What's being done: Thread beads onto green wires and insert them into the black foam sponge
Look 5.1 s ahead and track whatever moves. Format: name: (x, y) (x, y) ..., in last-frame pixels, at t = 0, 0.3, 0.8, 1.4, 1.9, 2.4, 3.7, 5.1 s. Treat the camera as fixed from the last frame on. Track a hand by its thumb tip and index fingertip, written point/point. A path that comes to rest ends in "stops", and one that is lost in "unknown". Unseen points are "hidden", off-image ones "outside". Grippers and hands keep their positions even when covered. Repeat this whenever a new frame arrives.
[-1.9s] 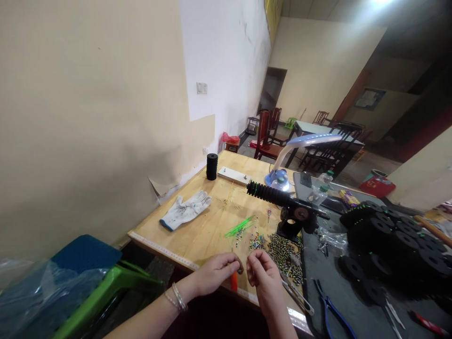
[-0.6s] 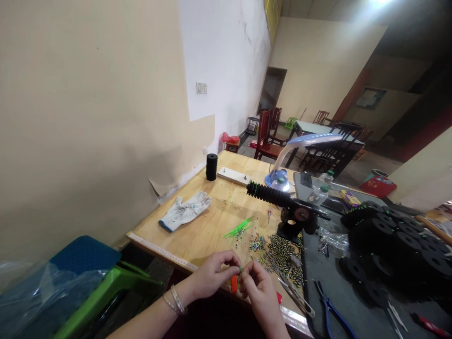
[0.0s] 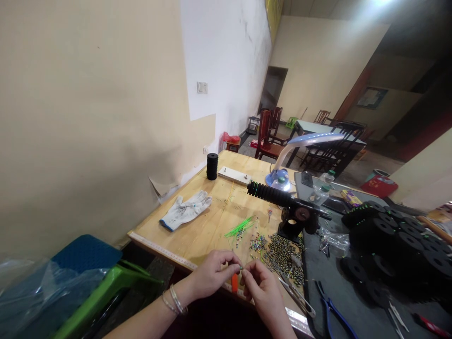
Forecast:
left hand: (241, 267)/(241, 273) (241, 268)/(239, 273) (243, 267)/(241, 275) (239, 269)/(239, 273) (225, 244)/(229, 247) (239, 268)/(245, 269) (237, 269)/(235, 273) (236, 264)/(232, 271)
right hand: (242, 268)/(245, 279) (241, 268)/(243, 277) (243, 269)/(242, 277) (239, 271)/(241, 277) (241, 265)/(246, 275) (244, 264)/(246, 276) (243, 270)/(243, 280) (235, 267)/(235, 271)

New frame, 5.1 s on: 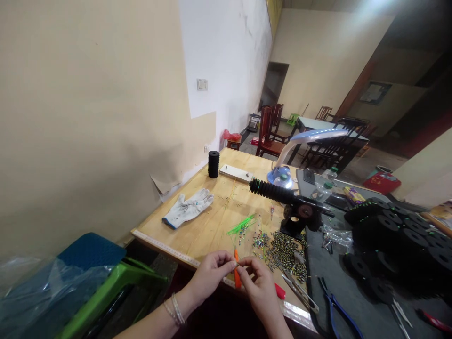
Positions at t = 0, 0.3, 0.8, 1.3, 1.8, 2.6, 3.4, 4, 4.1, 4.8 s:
orange needle tool: (237, 267) (237, 267) (234, 258) (233, 267) (235, 275) (241, 275) (240, 280) (241, 279) (240, 280) (243, 276)
thin green wire: (237, 266) (235, 266) (220, 255) (225, 256) (230, 263) (233, 264) (233, 269) (233, 267) stops
left hand: (240, 261)/(235, 268) (236, 264)/(231, 271) (224, 252)/(219, 260) (228, 254)/(223, 263) (233, 261)/(227, 268) (236, 263)/(229, 272) (235, 265)/(229, 272) (236, 267)/(228, 275) (236, 267)/(228, 272) (234, 267)/(236, 275)
right hand: (239, 264)/(239, 268) (239, 262)/(239, 269) (240, 263)/(240, 265) (239, 269)/(235, 278) (238, 274)/(233, 267) (242, 273)/(236, 266) (240, 282)/(233, 275) (241, 278)/(236, 269) (240, 282)/(234, 273) (242, 275)/(236, 273)

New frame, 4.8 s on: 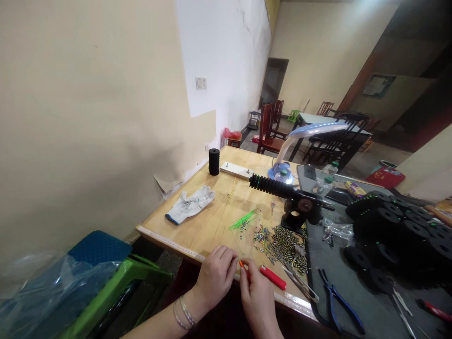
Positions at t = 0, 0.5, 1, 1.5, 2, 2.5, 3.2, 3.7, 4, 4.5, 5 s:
orange needle tool: (243, 266) (243, 267) (244, 267) (251, 279) (252, 289) (250, 283) (239, 252) (241, 256) stops
blue-handled pliers: (335, 296) (335, 296) (335, 296) (335, 296) (335, 296) (335, 296) (335, 296) (333, 299) (339, 301) (255, 288) (258, 286)
thin green wire: (237, 259) (237, 259) (238, 259) (244, 273) (247, 284) (242, 274) (233, 265) (241, 265) (240, 263) (241, 267) (243, 270)
left hand: (236, 260)/(238, 267) (239, 257)/(233, 265) (241, 259)/(235, 265) (244, 276)/(240, 275) (250, 287)/(250, 288) (244, 275)/(239, 277) (237, 264)/(231, 269) (245, 264)/(239, 270) (244, 262)/(238, 269) (245, 264)/(239, 272) (247, 267)/(242, 270)
right hand: (244, 267)/(238, 265) (243, 269)/(240, 273) (243, 270)/(240, 273) (252, 280)/(249, 287) (253, 289)/(250, 297) (252, 285)/(250, 296) (244, 260)/(241, 249) (329, 310)/(339, 295) (338, 313)/(331, 294) (258, 302)/(254, 281) (253, 294)/(251, 290)

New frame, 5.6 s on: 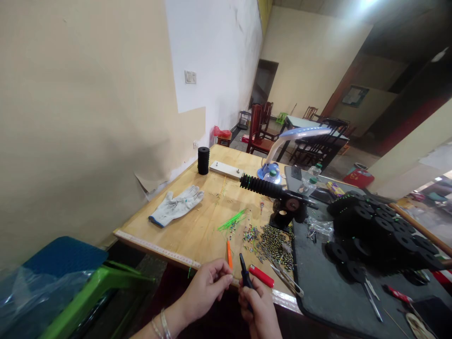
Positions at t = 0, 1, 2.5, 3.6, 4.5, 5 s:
blue-handled pliers: (245, 275) (323, 292) stops
metal thread snips: (288, 280) (281, 275) (230, 275) (292, 284) stops
red lighter: (261, 276) (261, 276) (261, 276) (261, 275) (250, 277) (242, 278)
thin green wire: (233, 277) (230, 271) (226, 273) (224, 263) (231, 269) (231, 269)
left hand: (237, 275)/(230, 281) (235, 268)/(230, 275) (231, 268)/(225, 274) (225, 261)/(222, 270) (230, 267)/(230, 275) (230, 268)/(230, 276)
right hand: (241, 284)/(241, 285) (288, 281)/(285, 275) (229, 277)/(228, 286) (269, 276)/(267, 267) unknown

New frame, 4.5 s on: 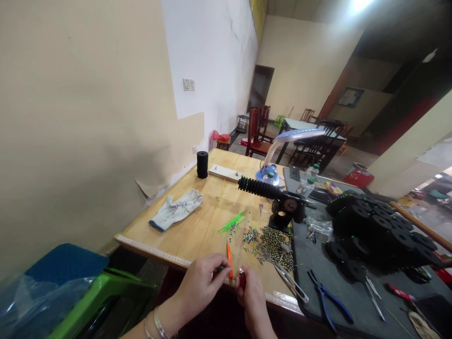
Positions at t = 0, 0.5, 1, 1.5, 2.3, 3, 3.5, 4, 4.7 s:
red lighter: (249, 278) (242, 279) (242, 277) (256, 270) (263, 277) stops
thin green wire: (230, 270) (230, 270) (231, 269) (227, 270) (220, 261) (220, 265) (219, 267) (219, 263) (219, 260)
left hand: (229, 268)/(229, 276) (229, 268)/(230, 277) (229, 268)/(230, 277) (227, 267)/(225, 277) (219, 260)/(218, 270) unknown

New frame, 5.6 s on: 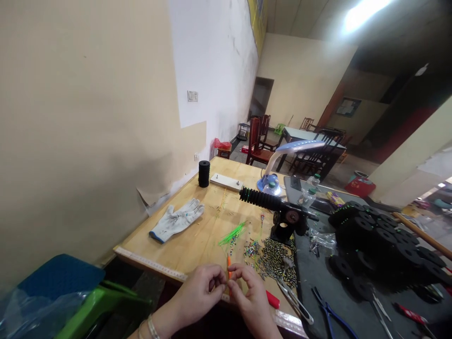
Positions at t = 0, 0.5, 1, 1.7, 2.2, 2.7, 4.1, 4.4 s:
orange needle tool: (230, 270) (230, 270) (230, 270) (227, 272) (219, 274) (219, 274) hidden hidden
thin green wire: (227, 283) (220, 276) (217, 273) (215, 272) (216, 260) (223, 261) (256, 200) (256, 196)
small bead: hidden hidden hidden hidden (226, 258) (226, 260) (256, 194) (255, 189)
left hand: (223, 287)/(223, 293) (219, 276)/(217, 280) (215, 275)/(214, 277) (215, 273)/(213, 276) (217, 262)/(214, 265) (224, 264)/(220, 265) (259, 201)/(257, 206) (259, 195)/(259, 201)
right hand: (232, 280)/(232, 284) (239, 251)/(234, 252) (233, 248)/(230, 251) (230, 253)/(229, 255) (229, 254)/(227, 257) (228, 257)/(227, 259) (259, 194)/(257, 196) (257, 188)/(256, 191)

